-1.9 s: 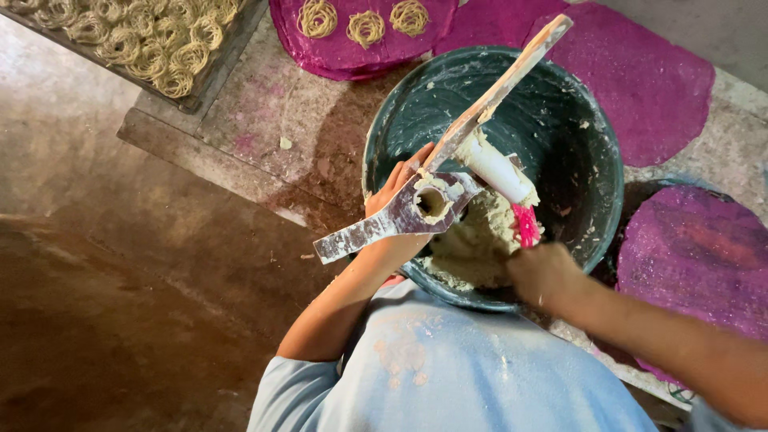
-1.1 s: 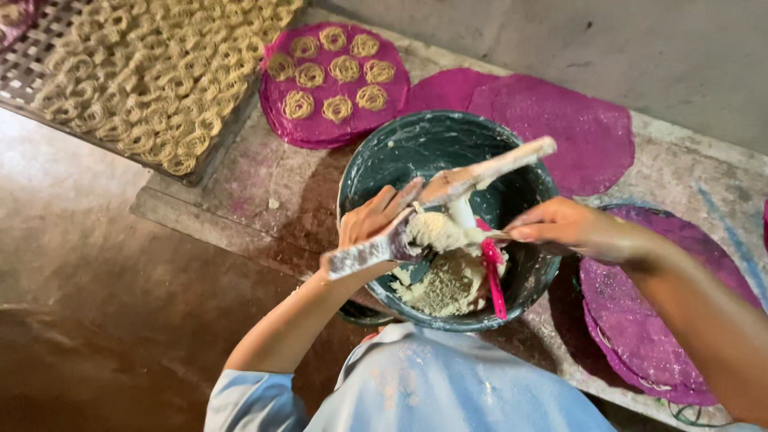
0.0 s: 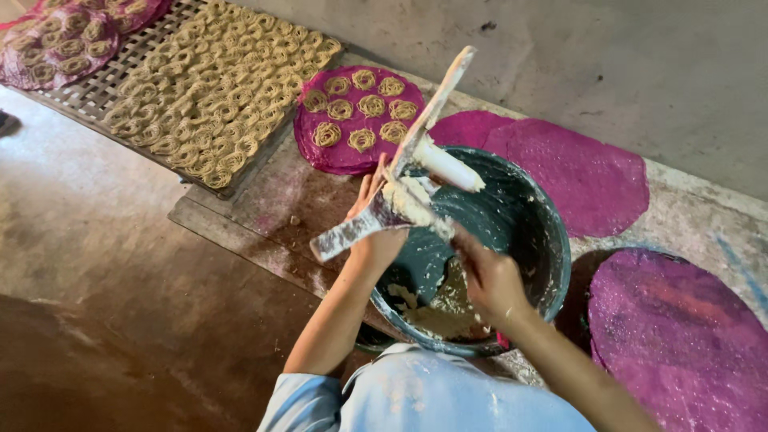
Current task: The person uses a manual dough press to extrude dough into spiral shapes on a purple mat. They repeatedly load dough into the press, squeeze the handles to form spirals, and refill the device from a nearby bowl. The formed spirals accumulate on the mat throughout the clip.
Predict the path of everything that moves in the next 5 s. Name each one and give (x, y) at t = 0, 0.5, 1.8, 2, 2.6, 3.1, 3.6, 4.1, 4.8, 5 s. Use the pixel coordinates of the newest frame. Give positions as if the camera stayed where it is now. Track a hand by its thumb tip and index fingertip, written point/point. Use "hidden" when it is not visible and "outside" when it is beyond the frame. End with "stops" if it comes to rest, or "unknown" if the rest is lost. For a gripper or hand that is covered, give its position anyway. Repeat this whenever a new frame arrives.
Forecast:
wooden two-handled dough press: (402, 186) (397, 180) (400, 208) (391, 192) (364, 167) (650, 339) (740, 402) (754, 405) (734, 372) (729, 381)
dough-covered knife: (432, 220) (431, 226) (434, 215) (423, 234) (436, 285) hidden hidden hidden hidden hidden
left hand: (409, 212)/(394, 170) (403, 211)/(396, 172) (405, 232)/(404, 196) (402, 217)/(389, 179) (381, 197)/(366, 172) (589, 370)/(607, 342) (701, 413)/(737, 387) (656, 306)/(698, 275) (639, 263)/(676, 259) (649, 265)/(695, 267)
right hand: (466, 258)/(460, 228) (458, 258)/(455, 235) (504, 249)/(479, 216) (455, 264)/(437, 228) (477, 302)/(465, 284) outside outside outside outside/(717, 408) outside/(723, 418)

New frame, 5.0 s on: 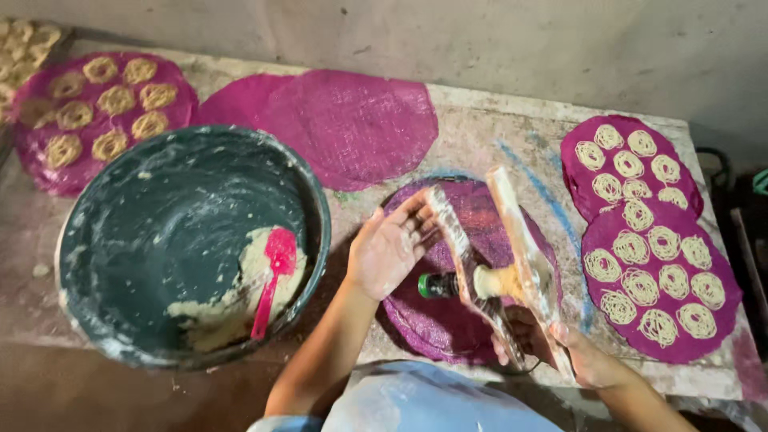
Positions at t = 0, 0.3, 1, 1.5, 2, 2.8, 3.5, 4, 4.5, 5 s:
wooden two-handled dough press: (498, 280) (484, 287) (476, 274) (472, 267) (474, 258) (487, 247) (554, 248) (557, 250) (564, 257) (552, 262)
left hand: (376, 202)/(430, 188) (384, 180)/(447, 161) (392, 207)/(409, 187) (387, 202)/(401, 197) (389, 186)/(405, 185) (400, 268)/(409, 243) (431, 270)/(431, 264) (428, 274)/(427, 268) (409, 279)/(414, 279) (391, 263)/(401, 251)
right hand: (562, 319)/(506, 312) (554, 324)/(495, 321) (541, 296)/(522, 327) (523, 292)/(521, 330) (522, 281)/(522, 317) (547, 276)/(514, 301) (617, 294)/(544, 276) (622, 296)/(541, 286) (625, 308)/(552, 289) (610, 309)/(554, 286)

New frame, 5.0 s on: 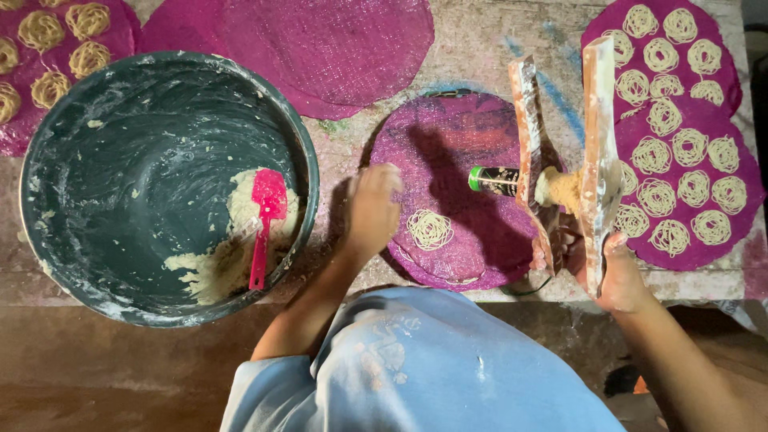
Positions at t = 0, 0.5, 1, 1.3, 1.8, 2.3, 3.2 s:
wooden two-handled dough press: (564, 186) (505, 190) (451, 188) (452, 190) (451, 177) (449, 164) (427, 142)
left hand: (390, 198)/(399, 184) (386, 215)/(356, 181) (341, 113)/(367, 118) (346, 121)/(367, 130) (346, 112)/(368, 120) (372, 144)/(402, 154) (328, 78)/(351, 87)
right hand: (625, 234)/(563, 211) (569, 222)/(524, 224) (505, 201)/(501, 236) (502, 204)/(504, 230) (503, 191)/(505, 213) (491, 181)/(486, 197) (474, 149)/(474, 171)

